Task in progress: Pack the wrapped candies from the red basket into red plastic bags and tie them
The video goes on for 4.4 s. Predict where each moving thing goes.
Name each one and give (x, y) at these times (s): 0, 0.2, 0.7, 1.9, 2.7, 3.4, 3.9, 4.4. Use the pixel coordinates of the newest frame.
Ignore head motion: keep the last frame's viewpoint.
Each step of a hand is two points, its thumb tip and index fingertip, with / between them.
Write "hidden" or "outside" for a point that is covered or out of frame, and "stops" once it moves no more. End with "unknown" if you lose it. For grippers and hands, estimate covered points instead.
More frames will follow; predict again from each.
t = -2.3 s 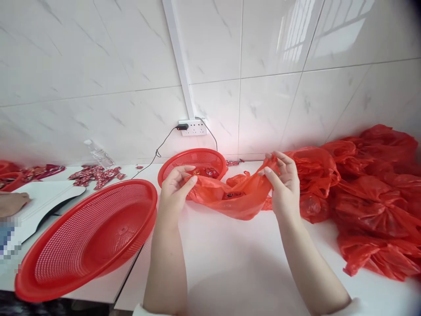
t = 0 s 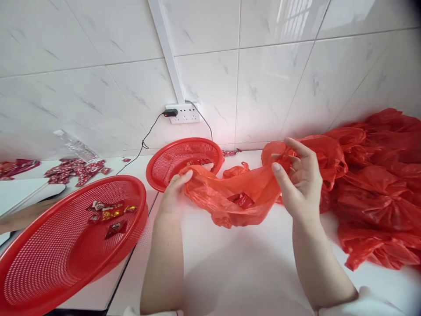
red plastic bag with candies: (234, 200) (224, 201) (222, 208) (230, 223) (219, 208) (225, 213) (235, 216) (224, 213)
left hand: (194, 171)/(209, 171) (183, 169)/(202, 175) (219, 178)/(227, 183) (243, 203)/(239, 203) (219, 176)/(231, 186) (232, 205)/(230, 199) (236, 207)/(233, 204) (233, 194)/(230, 187)
right hand: (276, 167)/(289, 141) (267, 169)/(279, 143) (237, 193)/(230, 168) (236, 205)/(218, 201) (254, 185)/(249, 181) (245, 196)/(230, 177) (244, 178)/(232, 192) (234, 190)/(237, 191)

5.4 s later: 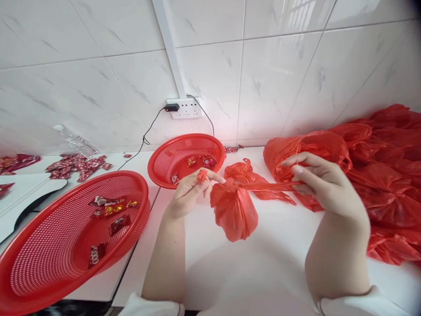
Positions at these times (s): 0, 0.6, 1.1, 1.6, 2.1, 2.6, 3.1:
red plastic bag with candies: (234, 211) (247, 212) (284, 226) outside outside stops
red plastic bag: (245, 174) (245, 174) (245, 174) (245, 174) (252, 179) (249, 204) (252, 216)
left hand: (207, 180)/(206, 202) (227, 206)/(226, 194) (232, 208)/(224, 197) (237, 214)/(231, 203) (230, 210)/(226, 200) (249, 212)/(249, 221) (250, 212)/(237, 200)
right hand: (294, 168)/(285, 169) (254, 193)/(251, 179) (312, 222)/(295, 217) outside (268, 195)/(262, 191) (268, 218)/(263, 228) (260, 251)/(256, 254)

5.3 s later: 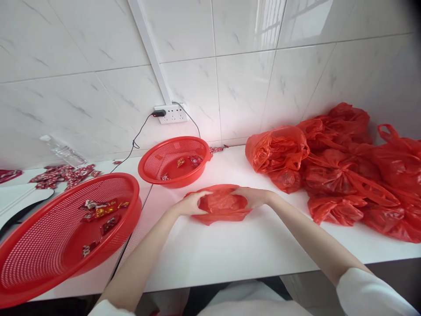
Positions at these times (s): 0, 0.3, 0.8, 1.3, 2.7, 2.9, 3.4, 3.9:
red plastic mesh basket: (174, 162) (174, 162) (180, 152) (222, 152) (172, 148) (177, 145) (186, 145) (229, 151)
maroon and yellow candy packet: (195, 160) (195, 160) (201, 156) (229, 178) (241, 189) (239, 191) (232, 195) hidden
red and white candy packets: (164, 177) (164, 177) (165, 164) (214, 182) (201, 172) (204, 173) (208, 174) (228, 184)
left hand: (210, 213)/(214, 195) (181, 175)/(194, 182) (193, 189)/(192, 187) (213, 198)/(218, 195) (195, 188)/(197, 182) (197, 188)/(199, 183) (202, 190)/(204, 183) (219, 200)/(225, 196)
right hand: (240, 208)/(229, 196) (232, 201)/(230, 195) (228, 189)/(224, 187) (231, 192)/(233, 176) (241, 180)/(237, 189) (236, 184)/(234, 188) (236, 191)/(234, 187) (227, 202)/(227, 187)

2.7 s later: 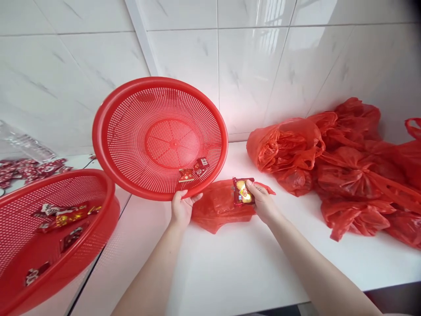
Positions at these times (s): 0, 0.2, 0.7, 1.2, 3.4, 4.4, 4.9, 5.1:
red plastic mesh basket: (160, 139) (167, 136) (177, 136) (231, 145) (233, 131) (181, 122) (181, 125) (185, 124)
maroon and yellow candy packet: (243, 191) (241, 193) (232, 198) hidden hidden hidden hidden hidden
red and white candy packets: (196, 170) (199, 171) (205, 173) (228, 185) (247, 186) (232, 199) (228, 202) (231, 200)
left hand: (188, 189)/(190, 182) (191, 190)/(194, 183) (197, 192)/(200, 183) (218, 205)/(225, 199) (212, 201)/(214, 197) (198, 192)/(200, 180) (197, 192)/(199, 182) (201, 193)/(204, 184)
right hand: (246, 180)/(241, 191) (240, 185)/(236, 190) (239, 193)/(237, 189) (228, 207)/(228, 188) (241, 189)/(239, 188) (246, 182)/(243, 183) (233, 200)/(232, 187) (232, 204)/(230, 192)

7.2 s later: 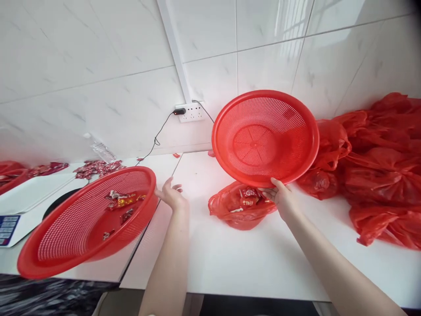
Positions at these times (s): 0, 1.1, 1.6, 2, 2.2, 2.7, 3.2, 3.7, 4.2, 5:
red plastic bag: (242, 206) (242, 206) (242, 206) (242, 206) (240, 207) (242, 193) (232, 192) (221, 196) (250, 206) (231, 196)
red plastic mesh basket: (265, 140) (71, 253) (81, 227) (86, 215) stops
red plastic mesh basket with white sticker: (91, 219) (188, 159) stops
left hand: (169, 182)/(162, 179) (201, 179)/(203, 178) (206, 189)/(205, 183) (208, 185)/(211, 185) (219, 198)/(215, 200) (202, 173)/(202, 179) (214, 151)/(208, 123) (216, 151)/(215, 134) (257, 188)/(258, 173) (216, 141)/(242, 151)
right hand: (269, 178)/(268, 179) (160, 233)/(144, 256) unknown

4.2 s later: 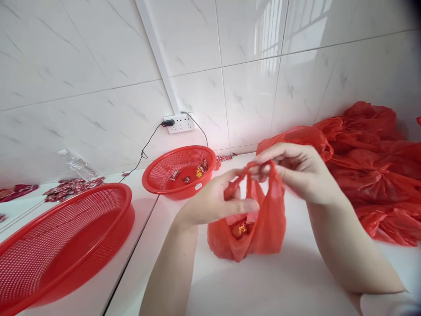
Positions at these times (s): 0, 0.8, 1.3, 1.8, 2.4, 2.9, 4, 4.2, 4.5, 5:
red plastic bag: (249, 224) (226, 212) (233, 208) (243, 222) (246, 204) (251, 205) (390, 163) (401, 166) stops
bundle of empty red plastic bags: (296, 144) (296, 144) (296, 144) (296, 144) (296, 144) (296, 144) (296, 144) (296, 144) (298, 151) (257, 165)
left hand: (253, 201)/(253, 184) (208, 153)/(235, 161) (233, 174)/(235, 184) (245, 190)/(249, 182) (186, 166)/(189, 192) (212, 182)/(207, 193) (187, 178)/(183, 184) (193, 179)/(189, 184) (199, 180)/(195, 187) (209, 181)/(205, 184)
right hand: (267, 166)/(255, 161) (257, 167)/(256, 162) (252, 194)/(247, 196) (248, 164)/(240, 155) (287, 128)/(270, 143) (271, 152)/(274, 158) (373, 134)/(385, 128) (316, 142)/(315, 146) (281, 167)/(281, 171) (258, 166)/(256, 152)

